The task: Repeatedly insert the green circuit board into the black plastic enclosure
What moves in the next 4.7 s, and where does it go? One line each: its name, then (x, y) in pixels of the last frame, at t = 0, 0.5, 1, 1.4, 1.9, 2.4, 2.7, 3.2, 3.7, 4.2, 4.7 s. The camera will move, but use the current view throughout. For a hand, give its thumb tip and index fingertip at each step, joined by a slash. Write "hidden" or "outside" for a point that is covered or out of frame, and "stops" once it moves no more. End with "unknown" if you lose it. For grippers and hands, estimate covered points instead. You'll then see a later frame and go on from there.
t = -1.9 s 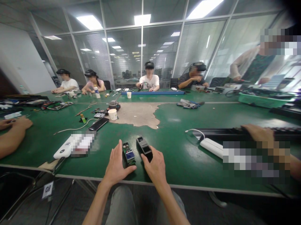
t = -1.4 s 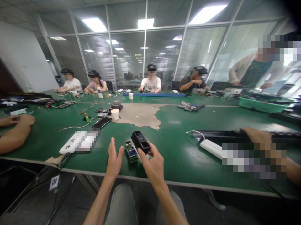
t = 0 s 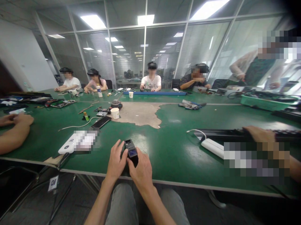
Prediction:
black plastic enclosure: (132, 152) (139, 139) (146, 145) (146, 146) (146, 146) (145, 142) (132, 142) (129, 149) (130, 153) (131, 153) (143, 140)
left hand: (126, 150)/(125, 142) (123, 149)/(119, 140) (137, 163)/(121, 138) (137, 163)/(123, 139) (136, 162)/(123, 139) (130, 154)/(117, 138) (123, 150)/(113, 138) (122, 149)/(114, 138) (125, 150)/(124, 142) (124, 150)/(123, 141) (134, 158)/(121, 139)
right hand: (131, 158)/(136, 147) (139, 147)/(145, 137) (146, 150)/(149, 142) (145, 152)/(153, 141) (146, 152)/(153, 142) (146, 148)/(151, 140) (133, 150)/(139, 140) (130, 156)/(135, 145) (129, 159)/(136, 146) (131, 159)/(136, 148) (143, 147)/(149, 137)

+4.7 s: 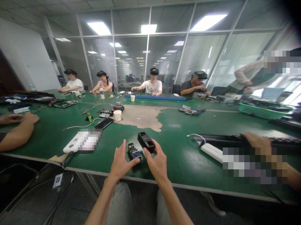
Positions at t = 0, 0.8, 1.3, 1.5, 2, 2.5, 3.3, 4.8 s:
black plastic enclosure: (146, 142) (149, 149) (148, 149) (149, 148) (136, 146) (134, 151) (135, 153) (150, 149)
left hand: (137, 159)/(125, 140) (139, 164)/(128, 140) (133, 153)/(123, 139) (126, 148)/(119, 139) (124, 149)/(118, 139) (127, 150)/(122, 140) (128, 151)/(125, 141) (140, 165)/(126, 140)
right hand: (147, 149)/(152, 139) (150, 154)/(155, 145) (151, 155)/(154, 145) (150, 153)/(153, 145) (136, 151)/(142, 142) (135, 158)/(140, 146) (135, 159)/(139, 149) (150, 155)/(158, 143)

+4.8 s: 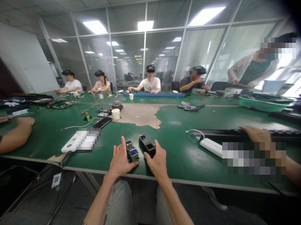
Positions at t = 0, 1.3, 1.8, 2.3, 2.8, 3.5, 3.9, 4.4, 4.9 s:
black plastic enclosure: (147, 146) (140, 141) (131, 146) (132, 149) (134, 148) (147, 145) (147, 145) (149, 144) (149, 142)
left hand: (138, 162)/(123, 137) (123, 146)/(114, 137) (122, 146)/(115, 137) (125, 147)/(124, 141) (130, 150)/(127, 142) (141, 165)/(127, 138) (141, 163)/(128, 137) (141, 159)/(130, 135) (140, 157)/(127, 134)
right hand: (147, 151)/(155, 140) (141, 148)/(145, 140) (131, 152)/(136, 142) (130, 156)/(138, 144) (134, 153)/(138, 146) (148, 150)/(151, 143) (148, 150)/(153, 140) (151, 149)/(154, 142) (150, 147)/(154, 142)

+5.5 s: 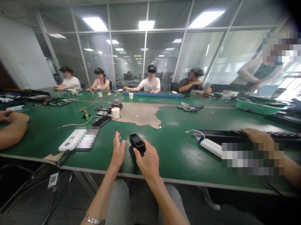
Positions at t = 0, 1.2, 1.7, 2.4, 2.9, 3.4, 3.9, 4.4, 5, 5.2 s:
black plastic enclosure: (137, 144) (151, 142) (150, 144) (152, 141) (137, 143) (139, 148) (139, 144) (153, 143) stops
left hand: (124, 141)/(118, 132) (128, 149)/(126, 134) (129, 150)/(127, 135) (129, 150)/(127, 135) (129, 150)/(126, 134) (128, 150)/(129, 136) stops
right hand: (138, 149)/(143, 140) (153, 146)/(156, 138) (151, 149)/(158, 138) (153, 146)/(157, 139) (139, 148)/(144, 138) (139, 154)/(146, 142) (139, 150)/(144, 141) (154, 147)/(158, 140) (155, 149)/(161, 141) (156, 149)/(159, 142)

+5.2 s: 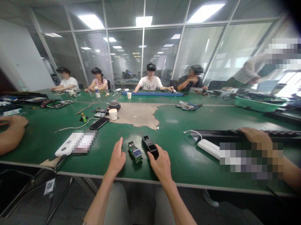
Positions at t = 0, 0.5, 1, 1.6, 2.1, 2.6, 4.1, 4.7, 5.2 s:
black plastic enclosure: (150, 147) (136, 146) (135, 150) (136, 154) (141, 139) (150, 147) (135, 148) (136, 153) (148, 142)
left hand: (122, 153)/(123, 138) (122, 150)/(120, 137) (124, 145)/(122, 137) (125, 147)/(125, 139) (125, 145)/(123, 138) (126, 145)/(123, 138) (124, 144)/(122, 137) (125, 145)/(124, 138) (135, 157)/(124, 137)
right hand: (151, 152)/(155, 145) (137, 151)/(141, 142) (136, 155)/(140, 145) (135, 161)/(143, 149) (143, 148)/(148, 138) (152, 152)/(156, 144) (137, 156)/(139, 145) (136, 159)/(140, 148) (148, 148)/(153, 139)

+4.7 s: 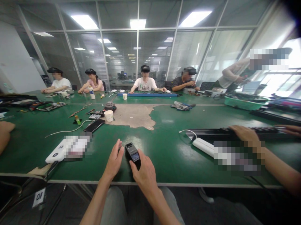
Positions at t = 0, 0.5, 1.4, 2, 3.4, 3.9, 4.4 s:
black plastic enclosure: (133, 154) (144, 143) (147, 149) (133, 148) (132, 148) (147, 147) (147, 148)
left hand: (122, 147)/(120, 139) (132, 159)/(121, 139) (135, 165)/(123, 139) (119, 147)/(110, 138) (132, 168)/(116, 141) (134, 167)/(120, 140) (135, 168)/(121, 141)
right hand: (134, 161)/(137, 149) (144, 149)/(149, 139) (149, 154)/(153, 145) (133, 153)/(138, 143) (134, 157)/(138, 144) (149, 152)/(152, 141) (149, 154)/(153, 144)

